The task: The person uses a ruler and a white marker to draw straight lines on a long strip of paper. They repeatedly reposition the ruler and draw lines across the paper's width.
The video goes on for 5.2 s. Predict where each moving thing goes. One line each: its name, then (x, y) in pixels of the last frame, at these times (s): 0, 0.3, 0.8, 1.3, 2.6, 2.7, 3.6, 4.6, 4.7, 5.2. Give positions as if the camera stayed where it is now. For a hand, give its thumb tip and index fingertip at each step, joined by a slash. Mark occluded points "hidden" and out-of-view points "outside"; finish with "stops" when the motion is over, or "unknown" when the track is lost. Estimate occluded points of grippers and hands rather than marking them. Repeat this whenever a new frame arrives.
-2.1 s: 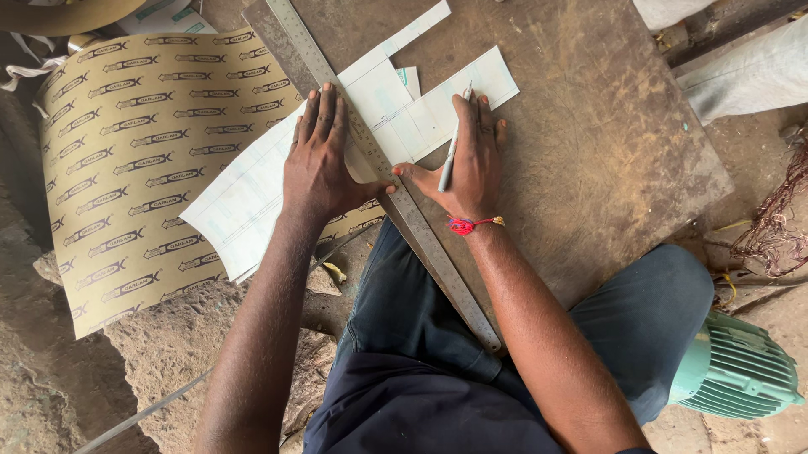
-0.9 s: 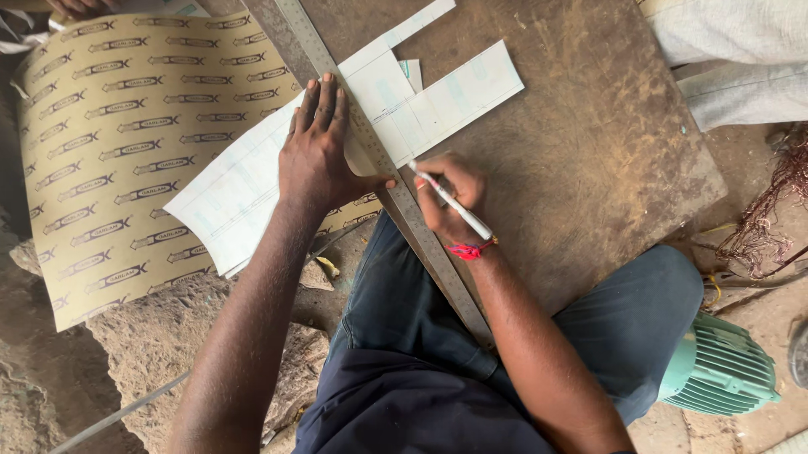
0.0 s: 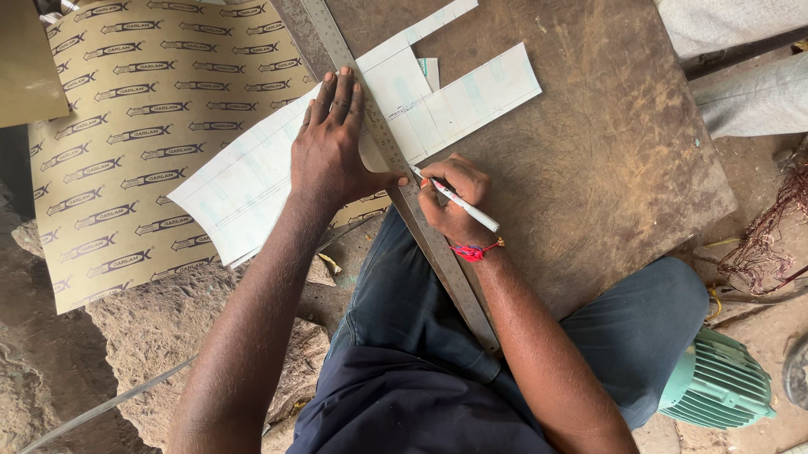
long steel ruler: (393, 158) (395, 158) (398, 160) (399, 159) (409, 175) (405, 176) (395, 165) (409, 169) stops
white marker pen: (456, 199) (458, 199) (459, 198) (451, 162) (495, 169) (493, 171) (472, 164) (490, 159) stops
long white notched paper strip: (356, 134) (356, 134) (356, 134) (356, 134) (356, 134) (356, 134) (374, 127) (397, 120) stops
left hand: (400, 185)/(355, 87) (401, 183)/(356, 86) (402, 185)/(358, 87) (407, 184)/(361, 87) (410, 199)/(368, 94) (407, 200)/(364, 96) (400, 194)/(354, 86) (414, 193)/(369, 86) stops
right hand: (429, 181)/(427, 177) (431, 180)/(429, 176) (433, 180)/(431, 177) (417, 148)/(415, 140) (459, 157)/(479, 118) (451, 163)/(480, 120) (410, 200)/(464, 110) (434, 198)/(486, 112) stops

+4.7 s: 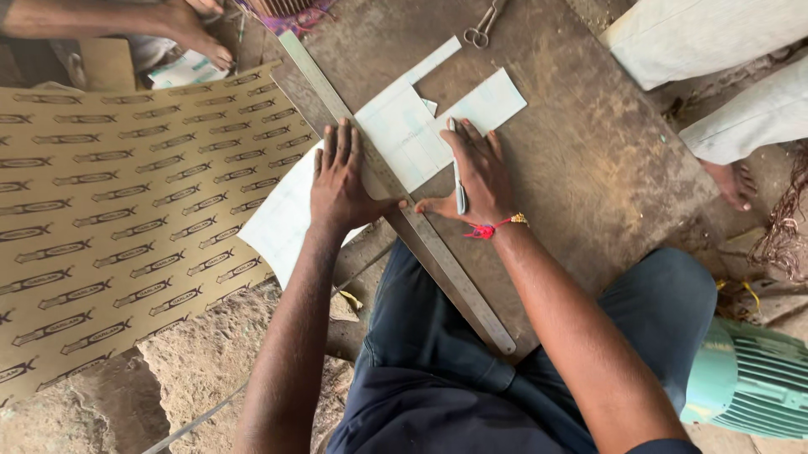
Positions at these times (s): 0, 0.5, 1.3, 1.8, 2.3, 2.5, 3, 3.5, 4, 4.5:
long steel ruler: (393, 188) (394, 186) (396, 187) (397, 185) (396, 184) (396, 183) (396, 182) (394, 179) (395, 170) (394, 168)
white marker pen: (456, 168) (457, 169) (460, 169) (460, 169) (462, 168) (462, 168) (460, 166) (460, 174) (458, 190) (433, 164)
right hand: (413, 211)/(445, 130) (415, 210)/(446, 131) (417, 211)/(448, 131) (419, 210)/(450, 133) (419, 210)/(451, 132) (419, 209)/(451, 130) (418, 209)/(450, 130) (422, 194)/(441, 140) (428, 178)/(426, 178) (401, 155)/(398, 148)

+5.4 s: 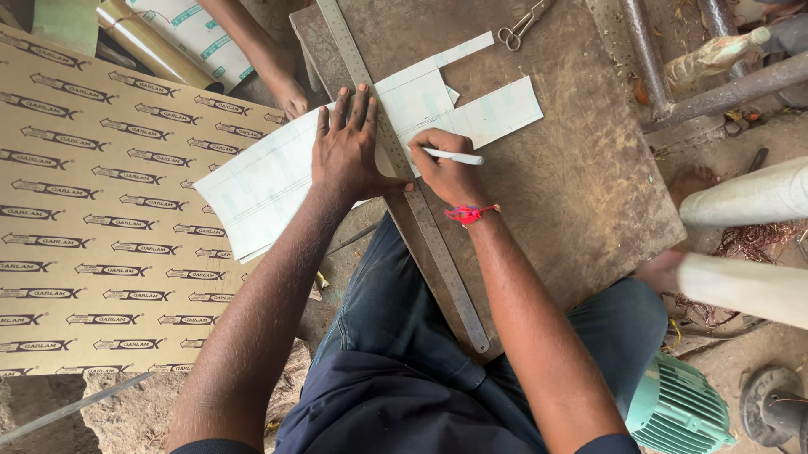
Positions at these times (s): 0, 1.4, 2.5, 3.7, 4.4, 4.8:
white marker pen: (448, 155) (462, 187) (462, 187) (453, 207) (449, 150) (454, 165)
right hand: (417, 150)/(412, 150) (417, 203)/(446, 141) (417, 205)/(444, 145) (427, 184)/(423, 176) (416, 140)/(412, 142) (420, 152)/(415, 153)

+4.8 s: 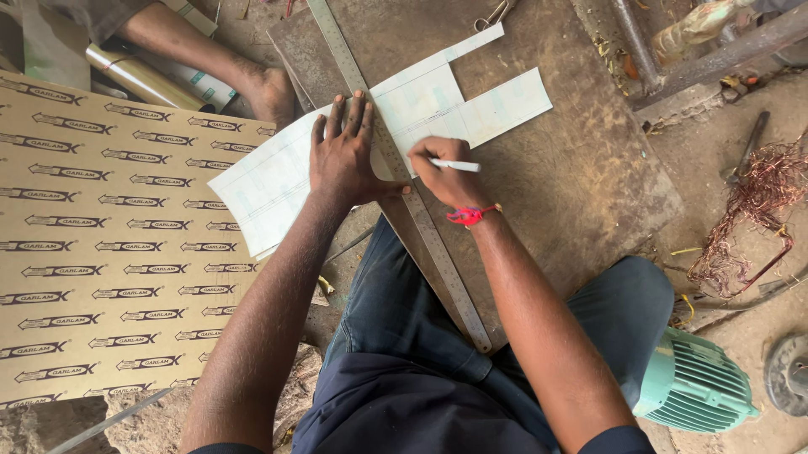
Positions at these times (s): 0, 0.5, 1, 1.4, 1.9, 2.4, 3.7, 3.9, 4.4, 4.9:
long steel ruler: (396, 168) (391, 174) (392, 178) (405, 180) (386, 182) (392, 189) (385, 180) stops
white marker pen: (447, 164) (443, 191) (440, 190) (448, 192) (470, 181) (464, 199) (452, 201) stops
left hand: (403, 200)/(367, 104) (394, 202)/(356, 105) (398, 200)/(359, 106) (412, 200)/(376, 103) (395, 200)/(352, 106) (397, 205)/(357, 110) stops
right hand: (412, 155)/(408, 155) (421, 177)/(419, 147) (428, 172)/(431, 146) (436, 171)/(444, 143) (446, 162)/(467, 131) (431, 173)/(454, 139) (403, 215)/(443, 156) stops

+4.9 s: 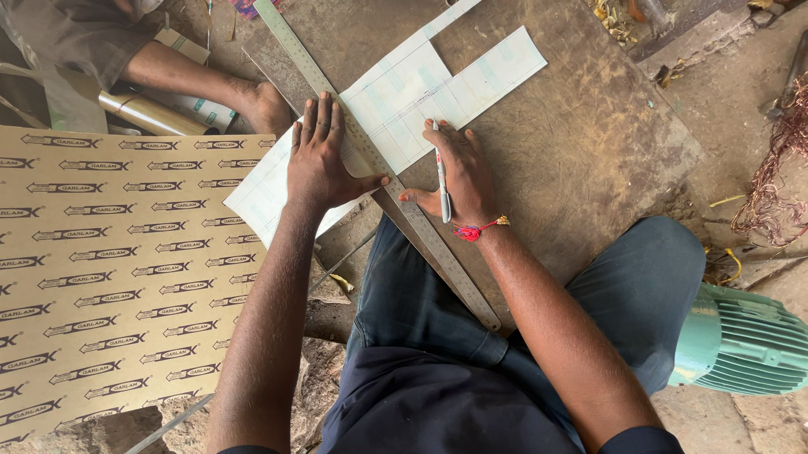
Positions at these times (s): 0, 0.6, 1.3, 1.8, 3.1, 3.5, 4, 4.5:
long steel ruler: (376, 161) (378, 160) (379, 155) (379, 153) (428, 129) (421, 124) (410, 126) (403, 119)
white marker pen: (442, 173) (445, 181) (412, 139) (430, 132) (466, 150) (481, 133) (482, 132) (472, 127)
long white notched paper strip: (380, 124) (380, 124) (380, 124) (380, 124) (394, 108) (401, 97) (403, 96) (411, 85)
left hand: (383, 187)/(334, 102) (385, 187)/(331, 99) (389, 184)/(336, 96) (392, 184)/(336, 89) (360, 78)/(341, 48) (438, 132)/(395, 52) (422, 150)/(380, 61) (420, 147)/(375, 58)
right hand: (393, 197)/(426, 128) (413, 174)/(407, 168) (376, 134)/(373, 126) (391, 130)/(389, 138) (427, 122)/(433, 84) (458, 102)/(446, 69) (434, 129)/(445, 79) (428, 155)/(441, 86)

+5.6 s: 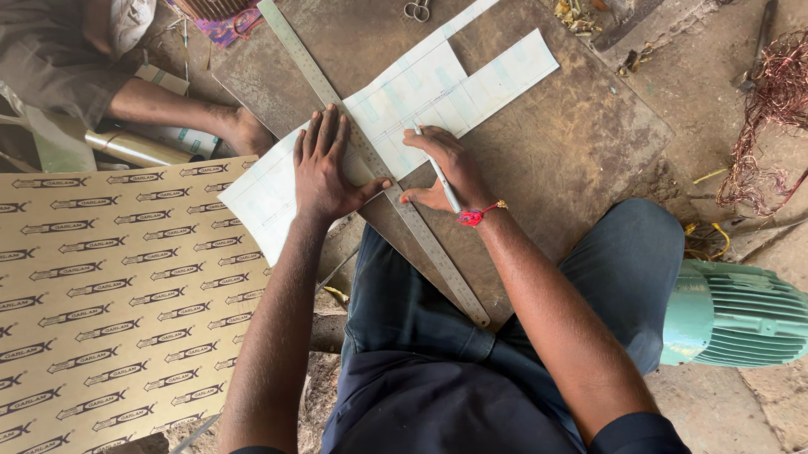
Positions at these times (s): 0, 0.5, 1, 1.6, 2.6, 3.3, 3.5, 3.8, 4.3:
long steel ruler: (374, 160) (373, 159) (374, 161) (371, 162) (366, 164) (363, 166) (363, 168) (362, 169) (367, 180)
white marker pen: (438, 170) (438, 170) (438, 172) (433, 174) (433, 203) (404, 176) (393, 156) (394, 153) (410, 207)
left hand: (393, 186)/(342, 114) (393, 185)/(345, 113) (393, 187)/(343, 115) (391, 187)/(340, 116) (386, 187)/(335, 117) (381, 188)/(331, 118) (381, 191)/(330, 119) stops
right hand: (397, 199)/(401, 137) (396, 201)/(400, 137) (395, 201)/(399, 138) (392, 204)/(396, 139) (402, 180)/(396, 176) (371, 164)/(369, 157) (358, 146)/(356, 144) (355, 147)/(354, 147) (368, 175)/(369, 163)

